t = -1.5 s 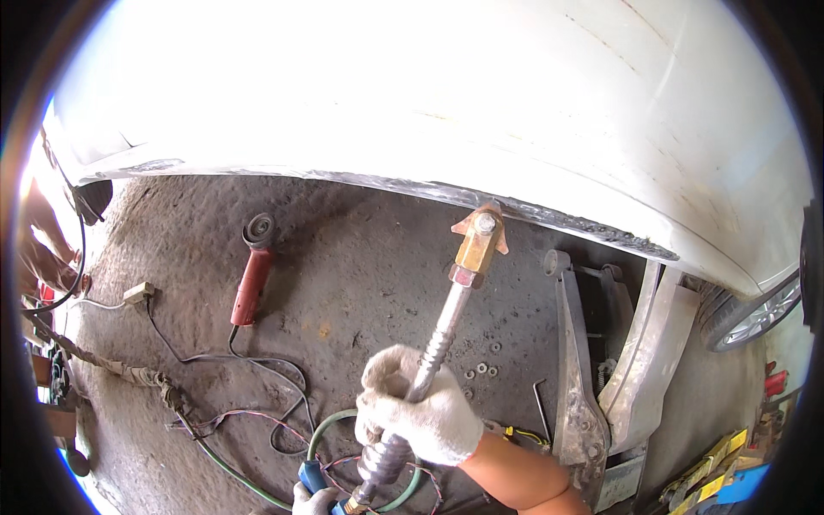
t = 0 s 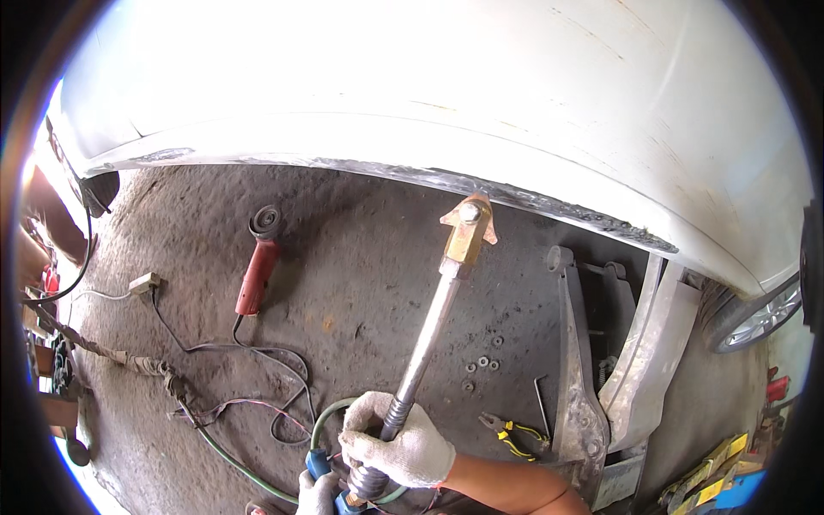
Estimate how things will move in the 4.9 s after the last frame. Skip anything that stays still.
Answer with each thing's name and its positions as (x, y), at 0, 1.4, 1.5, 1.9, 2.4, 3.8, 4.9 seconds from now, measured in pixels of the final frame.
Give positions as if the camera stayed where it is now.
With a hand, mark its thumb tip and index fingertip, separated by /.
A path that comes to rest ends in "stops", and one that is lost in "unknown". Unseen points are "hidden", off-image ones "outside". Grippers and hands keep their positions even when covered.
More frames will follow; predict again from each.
slide hammer dent puller with copper tip and blue grip: (418, 360) (420, 345) (423, 345) (429, 378) (424, 344) (425, 357) (411, 357)
left hand: (333, 472)/(332, 468) (331, 475)/(319, 468) (337, 479)/(327, 470) (319, 468)/(307, 463) (325, 471)/(314, 464) (323, 467)/(321, 461) (326, 478)/(316, 469)
right hand: (346, 440)/(350, 435) (424, 333)/(396, 376) (446, 320)/(417, 395) (384, 380)/(381, 401) (378, 344)/(383, 373) (340, 430)/(343, 425) (357, 383)/(366, 394)

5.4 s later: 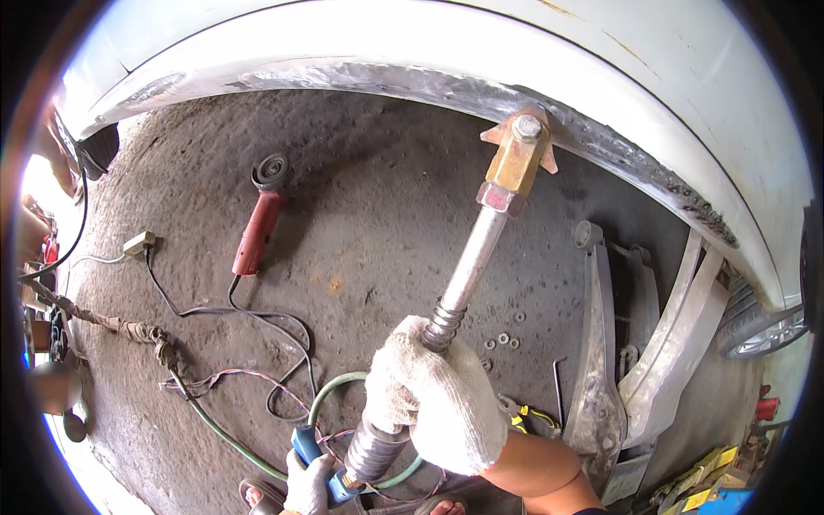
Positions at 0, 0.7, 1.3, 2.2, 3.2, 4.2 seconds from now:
slide hammer dent puller with copper tip and blue grip: (449, 315) (443, 315) (427, 320) (380, 382) (422, 288) (430, 309)
left hand: (326, 457)/(313, 445) (325, 452)/(313, 445) (335, 451)/(322, 441) (245, 420)/(231, 414) (301, 411)/(286, 393) (300, 407)/(289, 392)
right hand: (393, 345)/(386, 357) (362, 367)/(373, 367) (338, 414)/(357, 414) (371, 385)/(373, 421) (402, 296)/(365, 317) (333, 325)/(343, 343)

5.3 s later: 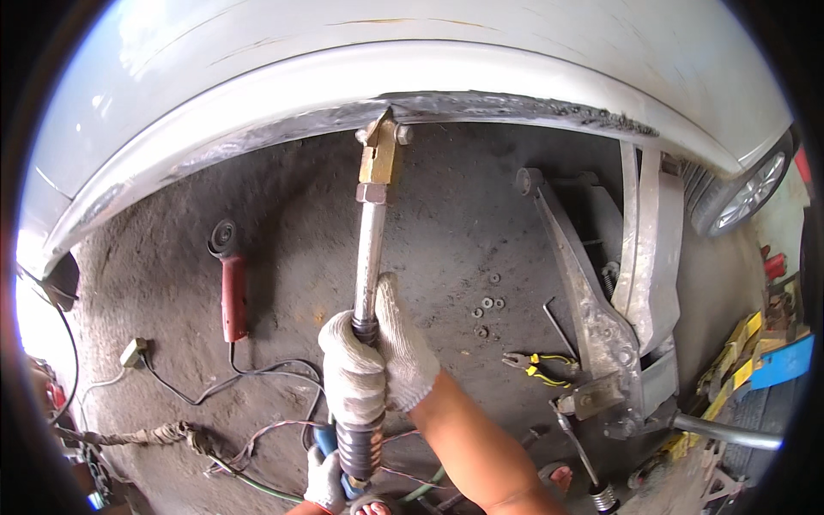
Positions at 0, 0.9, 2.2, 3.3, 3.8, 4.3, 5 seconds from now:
slide hammer dent puller with copper tip and blue grip: (364, 313) (406, 294) (405, 313) (413, 300) (416, 297) (426, 309) (430, 309)
left hand: (332, 444)/(333, 436) (327, 443)/(321, 432) (340, 440)/(335, 431) (340, 441)/(335, 434) (347, 445)/(341, 438) (357, 448)/(354, 440) (355, 444)/(346, 439)
right hand: (396, 270)/(373, 364) (393, 306)/(365, 329) (337, 376)/(352, 376) (405, 311)/(381, 330) (401, 313)/(377, 332) (363, 365)/(367, 376) (416, 290)/(395, 341)

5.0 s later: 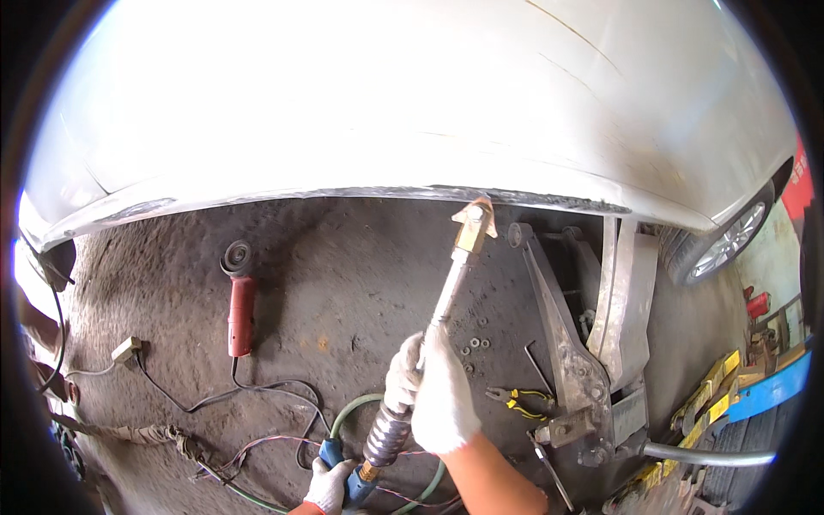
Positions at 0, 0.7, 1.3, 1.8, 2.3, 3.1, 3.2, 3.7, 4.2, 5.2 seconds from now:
slide hammer dent puller with copper tip and blue grip: (430, 344) (435, 345) (419, 345) (417, 339) (415, 339) (414, 346) (421, 346) (408, 341) (409, 341) (396, 350)
right hand: (431, 328)/(410, 366) (456, 324)/(432, 383) (413, 338)/(399, 374) (404, 333)/(394, 369) (383, 345)/(387, 370) (426, 332)/(404, 380) (442, 326)/(422, 388) (400, 343)/(383, 367) (404, 336)/(388, 362) (360, 389)/(361, 396)

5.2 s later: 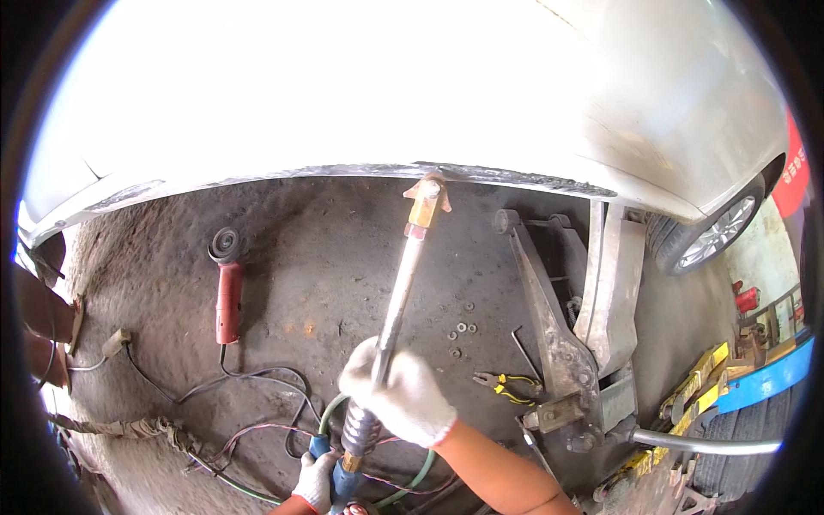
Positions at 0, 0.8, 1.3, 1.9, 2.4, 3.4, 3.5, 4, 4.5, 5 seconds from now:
slide hammer dent puller with copper tip and blue grip: (390, 332) (400, 320) (399, 317) (387, 321) (387, 318) (408, 322) (412, 317) (401, 315) (426, 318) (416, 322)
left hand: (333, 454)/(330, 450) (334, 453)/(325, 444) (334, 453)/(326, 443) (325, 454)/(321, 444) (322, 446)/(318, 442) (335, 454)/(333, 443) (338, 453)/(339, 444) (341, 453)/(341, 445) (347, 456)/(348, 449) (344, 461)/(353, 467)
right hand: (354, 367)/(355, 375) (391, 323)/(370, 349) (387, 320)/(369, 347) (360, 327)/(358, 346) (334, 348)/(341, 351) (430, 322)/(403, 347) (428, 318)/(403, 337) (407, 319)/(390, 335) (433, 319)/(415, 333) (409, 325)/(399, 340)

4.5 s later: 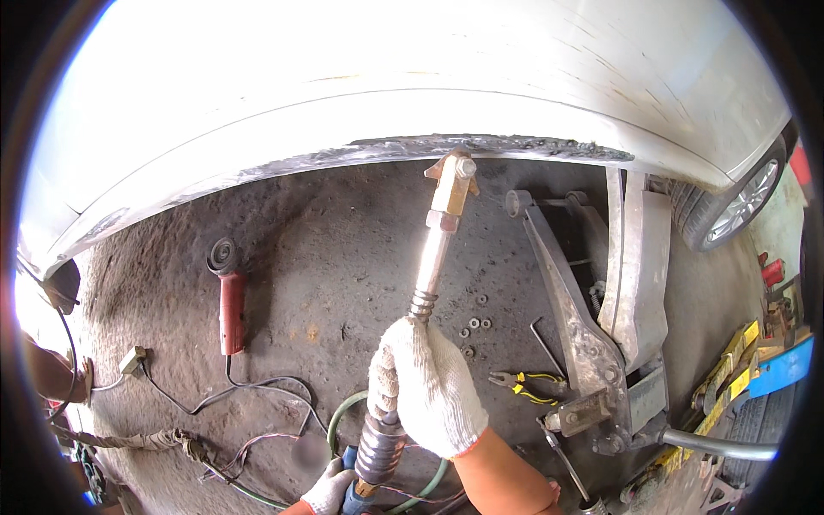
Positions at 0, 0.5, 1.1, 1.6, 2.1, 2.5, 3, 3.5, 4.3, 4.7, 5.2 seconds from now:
slide hammer dent puller with copper tip and blue grip: (418, 321) (408, 325) (411, 371) (438, 360) (425, 332) (424, 324) (426, 324) (419, 333) (411, 326) (439, 338) (446, 326)
left hand: (352, 465)/(355, 458) (350, 471)/(359, 476) (344, 469)/(357, 468) (355, 483)/(352, 465) (393, 481)/(387, 470) (390, 481)/(381, 468) (388, 481)/(381, 470) (388, 477)/(388, 473) (386, 484)/(381, 473) (397, 494)/(394, 484) (399, 488)/(400, 479)
right hand: (400, 331)/(384, 347) (375, 339)/(370, 354) (339, 447)/(353, 452) (434, 372)/(418, 395) (411, 340)/(407, 353) (414, 325)/(413, 346) (413, 326)/(415, 348) (393, 389)/(397, 393) (447, 304)/(440, 379) (448, 358)/(440, 378) (451, 339)/(445, 363)

